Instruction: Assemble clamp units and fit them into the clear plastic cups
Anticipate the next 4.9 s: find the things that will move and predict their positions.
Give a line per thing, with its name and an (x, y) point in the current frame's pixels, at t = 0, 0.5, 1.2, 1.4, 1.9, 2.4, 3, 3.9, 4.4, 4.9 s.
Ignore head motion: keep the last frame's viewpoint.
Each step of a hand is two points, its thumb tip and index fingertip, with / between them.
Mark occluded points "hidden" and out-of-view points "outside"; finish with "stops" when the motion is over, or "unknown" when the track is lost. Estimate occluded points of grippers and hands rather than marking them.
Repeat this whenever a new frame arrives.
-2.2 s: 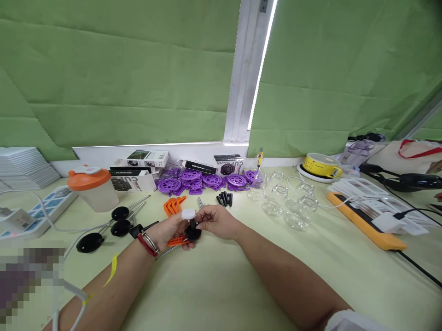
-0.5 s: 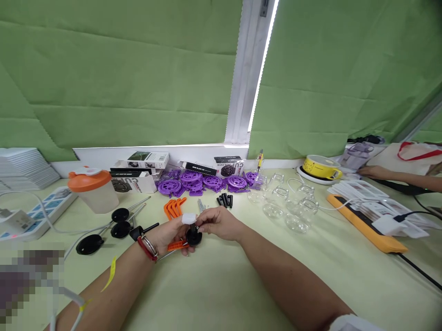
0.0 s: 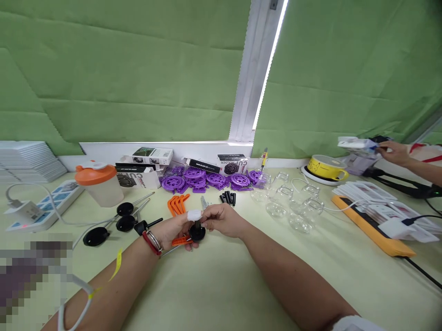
black and orange clamp unit: (198, 233) (197, 233) (197, 232) (197, 233) (197, 234) (197, 234) (197, 227) (197, 226) (244, 214) (244, 212)
left hand: (201, 212)/(205, 226) (201, 213)/(208, 228) (203, 212)/(206, 225) (203, 213)/(205, 225) (202, 214)/(203, 224) (201, 212)/(205, 226) (196, 204)/(209, 221) (190, 203)/(190, 197) (193, 211)/(193, 197) (185, 212)/(191, 199)
right hand: (202, 226)/(202, 226) (201, 227)/(200, 227) (202, 227)/(201, 226) (202, 228)/(200, 226) (202, 228)/(200, 226) (202, 228)/(200, 227) (202, 219)/(201, 218) (219, 230)/(217, 230) (263, 224)/(257, 222) (263, 222)/(261, 223)

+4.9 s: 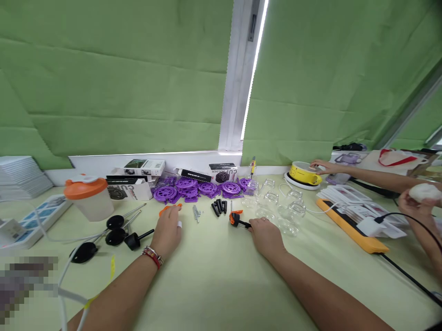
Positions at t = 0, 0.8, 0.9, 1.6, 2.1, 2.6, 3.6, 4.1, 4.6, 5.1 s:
black round base with metal rod: (133, 241) (136, 239) (137, 235) (144, 205) (170, 215) (175, 229) (179, 231) (182, 232) (186, 234) (190, 240)
orange angled lever: (175, 211) (175, 211) (175, 211) (179, 211) (217, 202) (214, 219) (220, 215) (217, 218) (209, 226) (204, 236)
left hand: (178, 222)/(184, 208) (137, 245)/(146, 233) (137, 245)/(149, 235) (157, 210)/(154, 188) (170, 207)/(174, 205) (174, 221)/(175, 220) (178, 223)/(183, 220) (180, 222)/(185, 221) (183, 223)/(191, 223) (190, 226)/(197, 226)
right hand: (253, 228)/(252, 229) (192, 225)/(192, 227) (182, 221)/(184, 225) (184, 221)/(185, 223) (220, 213)/(220, 219) (218, 226)/(219, 232) (222, 224)/(222, 228) (221, 225)/(222, 231) (217, 231)/(218, 237) (212, 237)/(213, 242)

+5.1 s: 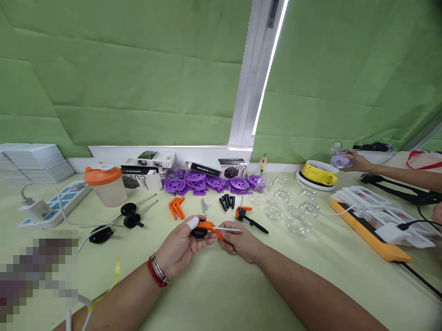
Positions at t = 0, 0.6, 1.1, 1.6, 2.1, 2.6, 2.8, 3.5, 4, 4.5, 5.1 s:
black round base with metal rod: (199, 231) (177, 218) (173, 215) (173, 216) (193, 225) (197, 230) (197, 230) (192, 224) (202, 227) (200, 236) (196, 237)
orange angled lever: (213, 228) (185, 211) (181, 206) (181, 207) (199, 218) (198, 223) (197, 223) (196, 223) (196, 224) (196, 230) (189, 216)
left hand: (198, 218)/(205, 218) (174, 209)/(179, 206) (169, 206)/(174, 203) (169, 208)/(175, 203) (190, 214)/(196, 209) (196, 218)/(202, 210) (195, 218)/(202, 214) (189, 210)/(198, 206) (197, 213)/(202, 222) (210, 236)/(206, 237) (204, 226)/(205, 228)
right hand: (220, 230)/(220, 235) (207, 218)/(209, 215) (208, 215)/(208, 216) (211, 208)/(209, 210) (207, 202)/(202, 203) (201, 214)/(194, 218) (199, 217)/(191, 221) (192, 233)/(185, 223) (204, 230)/(194, 226) (204, 244)/(191, 235) (195, 239)/(191, 229)

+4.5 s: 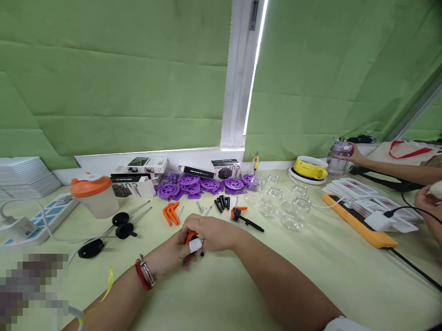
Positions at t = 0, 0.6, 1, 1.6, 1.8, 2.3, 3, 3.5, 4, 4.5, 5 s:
black round base with metal rod: (195, 241) (192, 242) (182, 230) (173, 223) (170, 221) (171, 221) (175, 222) (175, 222) (175, 223) (173, 223) (171, 221)
orange angled lever: (191, 235) (183, 222) (179, 215) (172, 207) (171, 206) (171, 206) (175, 212) (176, 213) (176, 212) (175, 213) (169, 210)
black plastic handle piece: hidden hidden (217, 201) (208, 200) (197, 212) (193, 221) (194, 222) (193, 224) (193, 224) (191, 226) (189, 226)
left hand: (205, 241)/(202, 241) (199, 230)/(200, 232) (186, 217)/(185, 222) (173, 212)/(177, 213) (169, 211)/(174, 210) (172, 210)/(174, 210) (189, 228)/(182, 214) (188, 227)/(182, 218) (188, 229)/(182, 219) (183, 228)/(175, 215) (181, 221)/(169, 212)
right hand: (200, 249)/(186, 241) (190, 245)/(186, 235) (218, 205)/(216, 205) (214, 210)/(211, 209) (203, 216)/(199, 217) (199, 218)/(198, 225) (199, 218)/(198, 222) (196, 221)/(197, 226) (196, 220)/(198, 226) (193, 223)/(195, 228) (191, 222)/(192, 228)

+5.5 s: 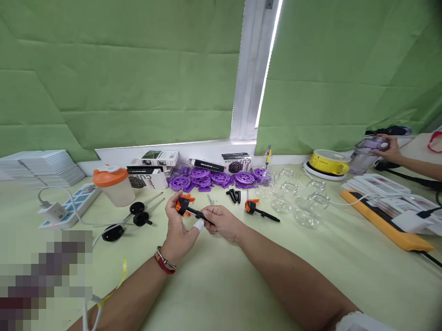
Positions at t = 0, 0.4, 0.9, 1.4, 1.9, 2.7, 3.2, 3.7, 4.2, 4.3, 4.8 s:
black round base with metal rod: (182, 206) (184, 203) (188, 202) (193, 202) (192, 205) (194, 209) (196, 215) (201, 237) stops
orange angled lever: (184, 197) (182, 199) (186, 197) hidden hidden hidden hidden (184, 246) stops
black plastic handle piece: (200, 215) (202, 216) (203, 222) (203, 226) (203, 225) (202, 226) (203, 225) (199, 226) stops
small metal pin: hidden hidden hidden hidden hidden hidden hidden (217, 201) (218, 202) (217, 200) (202, 222)
left hand: (201, 220)/(183, 194) (204, 222)/(185, 193) (208, 228)/(184, 190) (213, 236)/(191, 192) (214, 232)/(193, 193) (212, 231)/(195, 196) (211, 230)/(198, 199) (203, 216)/(209, 222) (204, 216)/(211, 222) (204, 216)/(211, 222) (202, 213)/(211, 227)
right hand: (201, 211)/(201, 221) (202, 209)/(197, 219) (199, 211)/(197, 223) (197, 215)/(198, 227) (196, 216)/(198, 226) (197, 219)/(194, 225) (203, 214)/(201, 220) (219, 202)/(215, 204) (220, 204)/(217, 204) (219, 204)/(216, 203) (205, 224)/(202, 221)

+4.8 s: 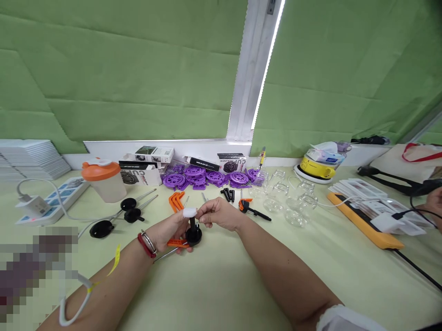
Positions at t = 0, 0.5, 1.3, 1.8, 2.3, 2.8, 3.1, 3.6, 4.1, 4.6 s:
right hand: (200, 221)/(196, 219) (197, 228)/(197, 224) (199, 236)/(196, 223) (199, 235)/(201, 222) (198, 234)/(200, 222) (198, 233)/(200, 222) (198, 233)/(199, 222) (198, 233)/(198, 223) (198, 233)/(197, 224) (197, 227)/(196, 226)

